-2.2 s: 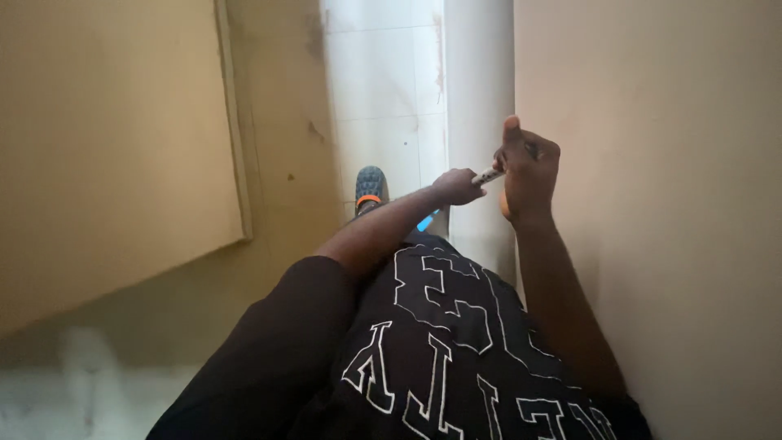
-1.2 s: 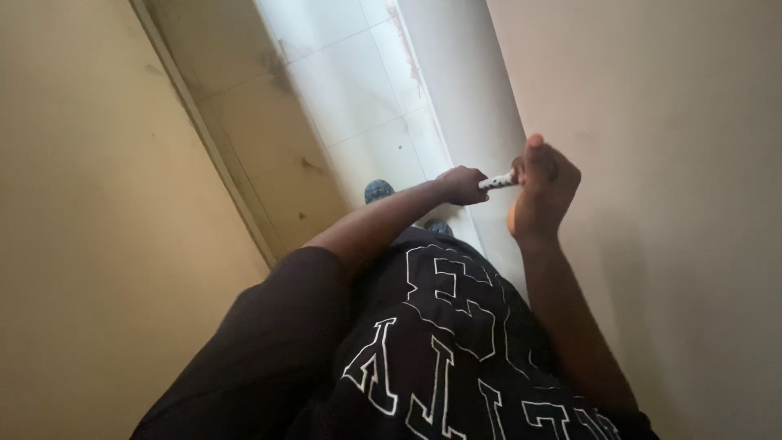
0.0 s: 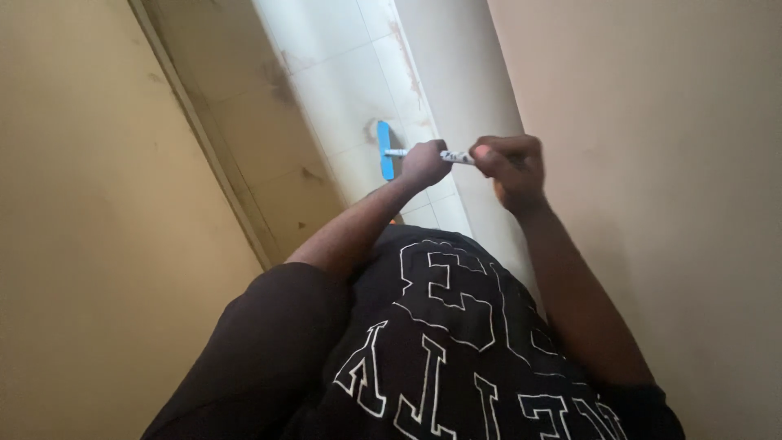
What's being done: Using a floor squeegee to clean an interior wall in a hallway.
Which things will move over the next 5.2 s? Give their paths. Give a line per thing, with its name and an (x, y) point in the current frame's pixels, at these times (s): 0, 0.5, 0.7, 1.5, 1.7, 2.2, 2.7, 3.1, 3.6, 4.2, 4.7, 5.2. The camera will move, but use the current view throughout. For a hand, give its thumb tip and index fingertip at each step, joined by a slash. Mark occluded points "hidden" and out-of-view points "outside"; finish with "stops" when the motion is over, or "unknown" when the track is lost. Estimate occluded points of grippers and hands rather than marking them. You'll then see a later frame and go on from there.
floor squeegee with blue head and white patterned handle: (448, 156) (430, 153) (417, 156) (402, 133) (418, 138) (428, 110) (447, 97) (398, 117) (434, 74) (428, 88) (387, 61) (424, 46)
left hand: (449, 160)/(445, 159) (431, 157)/(430, 154) (413, 160)/(411, 163) (400, 139)/(400, 141) (418, 139)/(414, 144) (436, 115)/(426, 118) (450, 104)/(442, 106) (396, 123)/(394, 124) (453, 102)/(444, 98) (430, 88)/(420, 101) (419, 81)/(413, 85) (436, 54)/(419, 75)
right hand: (480, 154)/(488, 177) (439, 159)/(444, 175) (463, 146)/(463, 166) (459, 132)/(454, 146) (482, 104)/(492, 141) (430, 93)/(437, 112) (462, 63)/(468, 94) (428, 87)/(435, 108) (447, 73)/(445, 97) (485, 39)/(498, 74) (424, 56)/(439, 77) outside/(482, 22)

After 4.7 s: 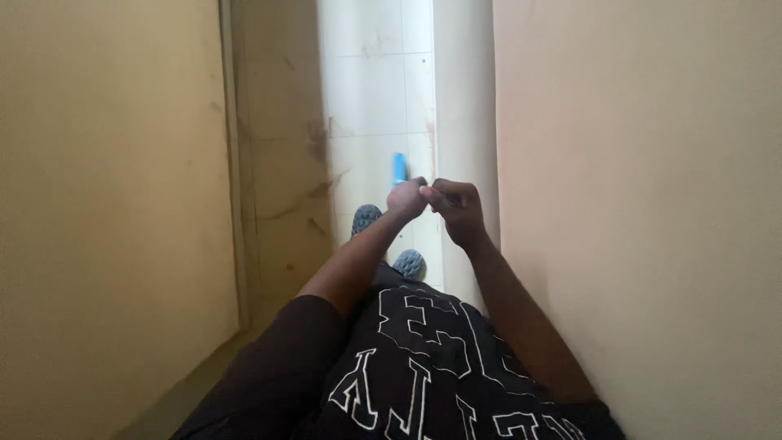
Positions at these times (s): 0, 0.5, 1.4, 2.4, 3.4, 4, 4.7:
floor squeegee with blue head and white patterned handle: (402, 174) (433, 177) (422, 158) (410, 142) (397, 116) (392, 109) (411, 144)
left hand: (429, 191)/(423, 191) (448, 177)/(429, 187) (433, 173)/(428, 171) (414, 153)/(411, 157) (428, 157)/(428, 151) (424, 146)/(421, 149) (417, 159)/(417, 161)
right hand: (426, 191)/(434, 209) (476, 162)/(473, 190) (407, 151)/(423, 172) (440, 110)/(440, 143) (383, 118)/(396, 138) (395, 98)/(403, 120) (404, 122)/(418, 149)

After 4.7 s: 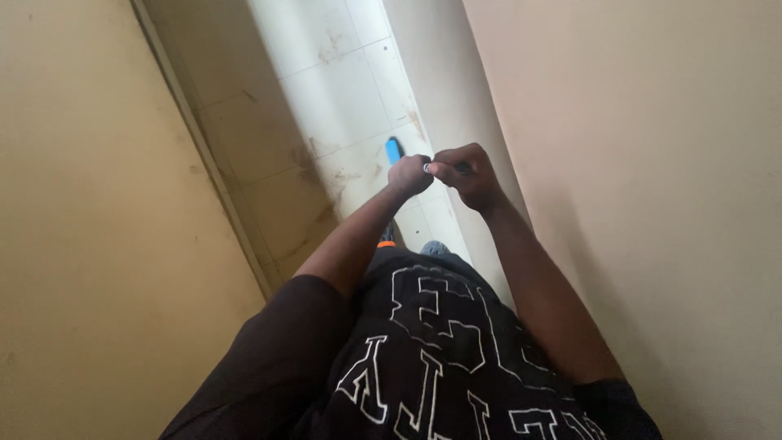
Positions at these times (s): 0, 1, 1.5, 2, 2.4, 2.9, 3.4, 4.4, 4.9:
floor squeegee with blue head and white patterned handle: (428, 167) (468, 258) (507, 377) (513, 341) (502, 345) (506, 322) (484, 304) (485, 283) (440, 251)
left hand: (430, 171)/(429, 171) (449, 242)/(448, 240) (525, 362)/(516, 354) (500, 325)/(500, 316) (480, 321)/(485, 317) (498, 313)/(491, 302) (476, 284)/(466, 280) (480, 280)/(478, 268) (435, 247)/(437, 243)
right hand: (430, 168)/(449, 186) (507, 297)/(499, 306) (595, 388)/(573, 411) (556, 378)/(538, 378) (545, 406)/(529, 405) (544, 344)/(527, 355) (531, 360)/(517, 370) (525, 323)/(517, 329) (466, 274)/(462, 288)

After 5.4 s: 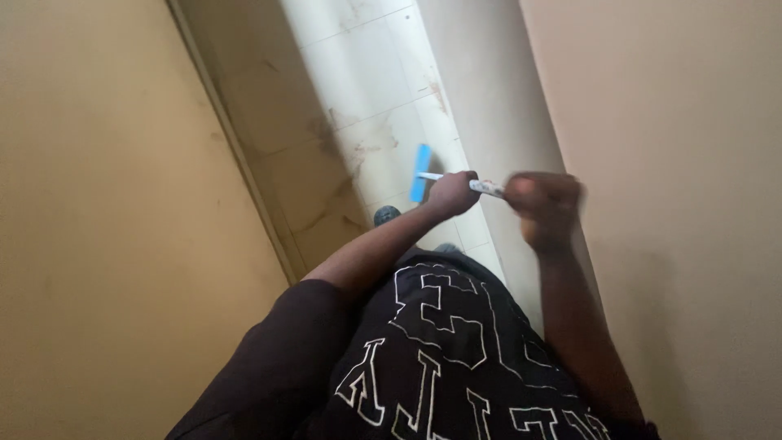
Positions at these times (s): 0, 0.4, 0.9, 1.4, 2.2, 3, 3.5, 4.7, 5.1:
floor squeegee with blue head and white patterned handle: (477, 186) (411, 173) (450, 144) (421, 133) (474, 97) (477, 72) (414, 57) (432, 40) (421, 42)
left hand: (483, 184)/(475, 189) (412, 178)/(414, 173) (459, 139)/(449, 149) (416, 144)/(415, 142) (461, 110)/(458, 116) (474, 86)/(466, 91) (443, 83)/(437, 97) (463, 85)/(460, 83) (454, 81)/(450, 73)
right hand: (527, 180)/(524, 212) (425, 180)/(431, 190) (477, 126)/(478, 148) (453, 110)/(467, 135) (518, 52)/(531, 81) (520, 14)/(526, 41) (435, 32)/(443, 52) (452, 26)/(460, 50) (439, 31)/(453, 52)

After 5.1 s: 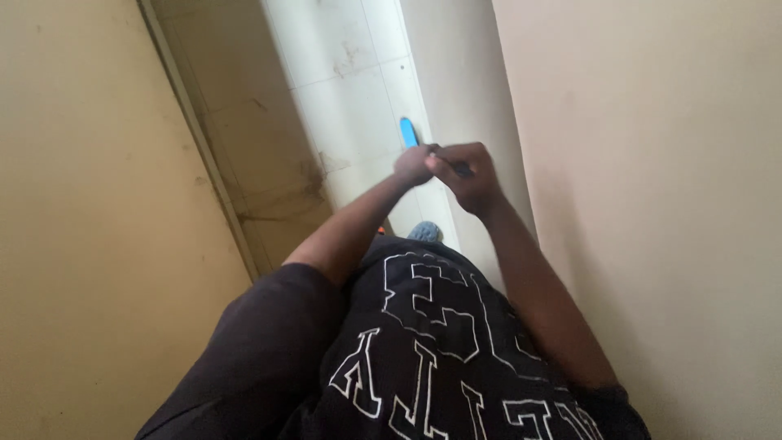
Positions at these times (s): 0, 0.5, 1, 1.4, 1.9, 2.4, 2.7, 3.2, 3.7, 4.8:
floor squeegee with blue head and white patterned handle: (411, 137) (404, 133) (422, 145) (407, 125) (381, 155) (426, 148) (414, 163) (441, 181) (403, 179) (412, 153)
left hand: (439, 160)/(436, 148) (437, 150)/(435, 144) (419, 149)/(417, 150) (430, 146)/(423, 142) (384, 156)/(376, 157) (441, 153)/(432, 158) (414, 163)/(411, 160) (446, 187)/(441, 178) (394, 177)/(391, 180) (407, 156)/(404, 159)
right hand: (431, 163)/(443, 177) (438, 152)/(442, 158) (440, 142)/(446, 162) (432, 143)/(433, 160) (407, 146)/(413, 166) (397, 149)/(420, 173) (432, 158)/(437, 181) (419, 177)/(433, 197) (460, 178)/(470, 206) (489, 136)/(491, 172)

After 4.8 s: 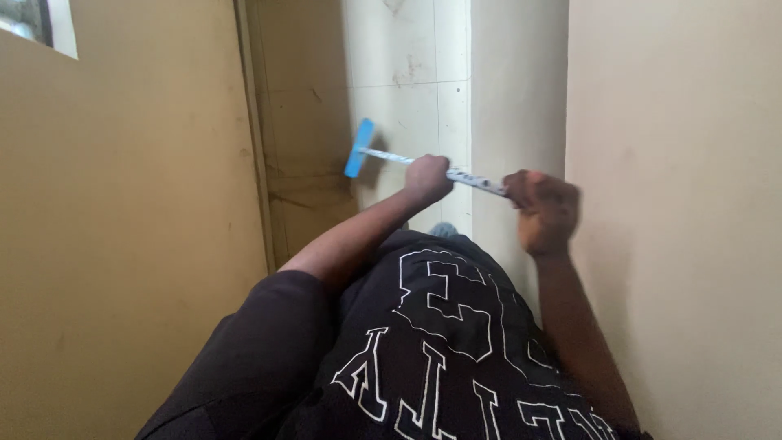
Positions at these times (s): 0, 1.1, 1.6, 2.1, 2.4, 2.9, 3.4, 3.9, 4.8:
floor squeegee with blue head and white patterned handle: (456, 175) (518, 123) (525, 119) (503, 93) (471, 49) (455, 80) (481, 50) (452, 26) outside
left hand: (447, 176)/(443, 178) (513, 147)/(500, 137) (509, 136)/(505, 133) (493, 122)/(489, 118) (473, 75)/(469, 75) (482, 81)/(474, 79) (490, 85)/(487, 84) (466, 55)/(462, 49) (449, 47)/(444, 50)
right hand: (540, 177)/(534, 211) (573, 54)/(558, 99) (605, 65)/(577, 106) (565, 21)/(545, 62) (501, 3)/(497, 18) outside/(478, 21) outside outside outside

